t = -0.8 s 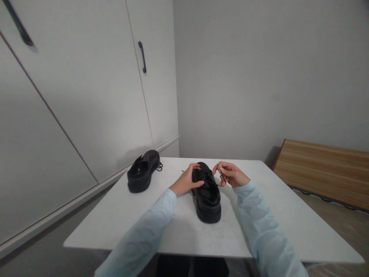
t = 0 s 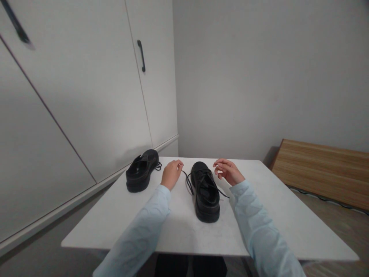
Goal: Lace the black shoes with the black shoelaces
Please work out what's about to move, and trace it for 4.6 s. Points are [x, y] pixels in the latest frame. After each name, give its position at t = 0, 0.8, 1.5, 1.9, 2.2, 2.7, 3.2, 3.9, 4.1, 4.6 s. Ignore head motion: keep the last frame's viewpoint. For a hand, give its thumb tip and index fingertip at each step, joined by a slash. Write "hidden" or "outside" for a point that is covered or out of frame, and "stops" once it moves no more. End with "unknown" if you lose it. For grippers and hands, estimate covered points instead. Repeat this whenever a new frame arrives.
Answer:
black shoelace: [201, 177] [197, 176] [192, 178] [197, 175] [201, 173] [202, 173] [205, 173] stops
left hand: [182, 166]/[184, 167] [188, 175]/[185, 176] [184, 163]/[184, 164] [195, 167]/[194, 168] [198, 169]/[197, 170] [199, 172]/[198, 166] [193, 175]/[196, 168] [193, 172]/[194, 169] [194, 172]/[195, 169] [199, 171]/[201, 172]
right hand: [218, 165]/[217, 164] [210, 167]/[206, 166] [211, 164]/[208, 162] [210, 165]/[207, 160] [204, 170]/[203, 166] [205, 167]/[205, 168] [214, 162]/[215, 163] [211, 171]/[213, 171] [211, 173]/[214, 173] [212, 173]/[213, 175]

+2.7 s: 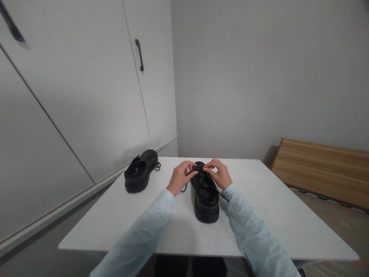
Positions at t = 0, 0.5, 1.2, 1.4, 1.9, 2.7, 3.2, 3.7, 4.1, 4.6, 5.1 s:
black shoelace: [199, 174] [203, 173] [203, 174] [203, 175] [205, 175] [207, 175] [208, 176] [208, 176] [209, 177] [208, 177] [206, 170]
left hand: [197, 172]/[196, 167] [191, 175]/[194, 168] [191, 172]/[193, 170] [192, 172]/[194, 169] [197, 172]/[199, 172] [203, 173]/[205, 175] [205, 174]/[205, 176] [205, 175]/[205, 175] [206, 172]/[206, 175] [205, 171]/[205, 174] [196, 159]/[196, 161]
right hand: [203, 167]/[203, 169] [213, 163]/[214, 164] [210, 172]/[212, 171] [210, 174]/[212, 174] [210, 173]/[212, 176] [212, 174]/[212, 176] [212, 175]/[211, 177] [213, 173]/[210, 175] [207, 168]/[206, 170] [208, 170]/[208, 171] [214, 164]/[216, 165]

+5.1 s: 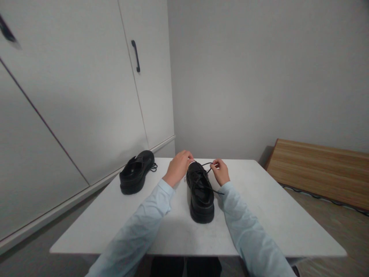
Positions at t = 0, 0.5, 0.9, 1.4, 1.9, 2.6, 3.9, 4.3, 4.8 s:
black shoelace: [202, 170] [200, 170] [189, 169] [186, 169] [185, 168] [193, 174] [196, 178] stops
left hand: [192, 159]/[193, 161] [174, 152]/[174, 155] [161, 149]/[162, 153] [158, 149]/[159, 150] [151, 147]/[150, 150] [186, 169]/[188, 166] [193, 176]/[193, 176] [193, 177]/[193, 176] [196, 178]/[194, 172]
right hand: [211, 164]/[213, 165] [212, 166]/[213, 168] [203, 172]/[202, 164] [201, 180]/[198, 169] [201, 180]/[198, 168] [201, 172]/[199, 173] stops

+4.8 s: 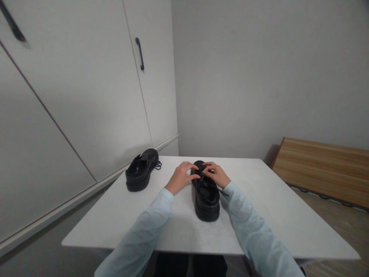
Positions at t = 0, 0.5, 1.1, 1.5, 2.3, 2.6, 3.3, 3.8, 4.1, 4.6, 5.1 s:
black shoelace: [202, 175] [206, 171] [211, 170] [211, 171] [206, 173] stops
left hand: [200, 177]/[198, 170] [202, 182]/[198, 162] [200, 182]/[199, 165] [200, 182]/[200, 168] [201, 182]/[201, 167] [201, 182]/[201, 168] [205, 178]/[204, 176] [209, 182]/[207, 177] [207, 179]/[207, 178] [206, 179]/[207, 178] [201, 172]/[202, 174]
right hand: [204, 173]/[202, 175] [214, 158]/[213, 161] [247, 152]/[246, 157] [248, 151]/[247, 155] [209, 171]/[211, 173] [209, 171]/[211, 173] [205, 172]/[208, 172] [204, 173]/[207, 172] [204, 173]/[207, 172] [209, 174]/[207, 166] [209, 184]/[203, 166]

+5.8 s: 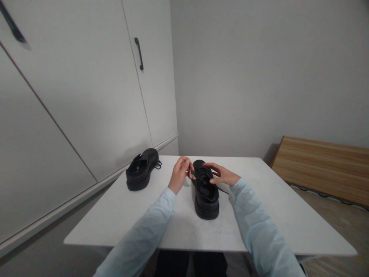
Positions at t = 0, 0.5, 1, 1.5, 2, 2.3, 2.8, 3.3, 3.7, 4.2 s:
left hand: [190, 161]/[190, 164] [199, 170]/[198, 174] [196, 167]/[198, 171] [197, 169]/[197, 169] [197, 168]/[196, 169] [196, 168]/[195, 170] [194, 169]/[193, 171] [196, 169]/[198, 167] [200, 170]/[202, 170] [199, 169]/[199, 171]
right hand: [210, 182]/[204, 166] [210, 183]/[203, 166] [210, 173]/[205, 166] [208, 168]/[209, 168] [208, 168]/[210, 170] [209, 168]/[211, 170] [210, 169]/[212, 170] [210, 170]/[213, 172] [211, 169]/[208, 171] [208, 169]/[211, 171]

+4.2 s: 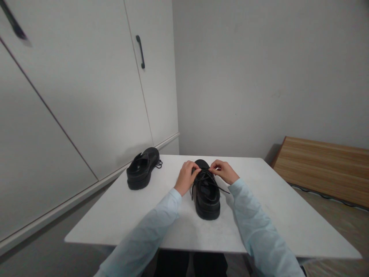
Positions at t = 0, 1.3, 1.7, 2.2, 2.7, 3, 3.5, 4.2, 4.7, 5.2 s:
left hand: [200, 169]/[199, 171] [197, 169]/[192, 166] [194, 170]/[187, 168] [194, 171]/[188, 169] [197, 167]/[196, 164] [204, 171]/[203, 169] [201, 170]/[200, 171] [205, 173]/[200, 174] [200, 171]/[198, 173] [193, 173]/[191, 175]
right hand: [209, 169]/[211, 171] [214, 173]/[213, 167] [214, 173]/[215, 169] [215, 174]/[216, 170] [212, 169]/[211, 169] [208, 168]/[210, 170] [209, 170]/[213, 171] [206, 172]/[213, 174] [209, 171]/[217, 175] [215, 175]/[220, 177]

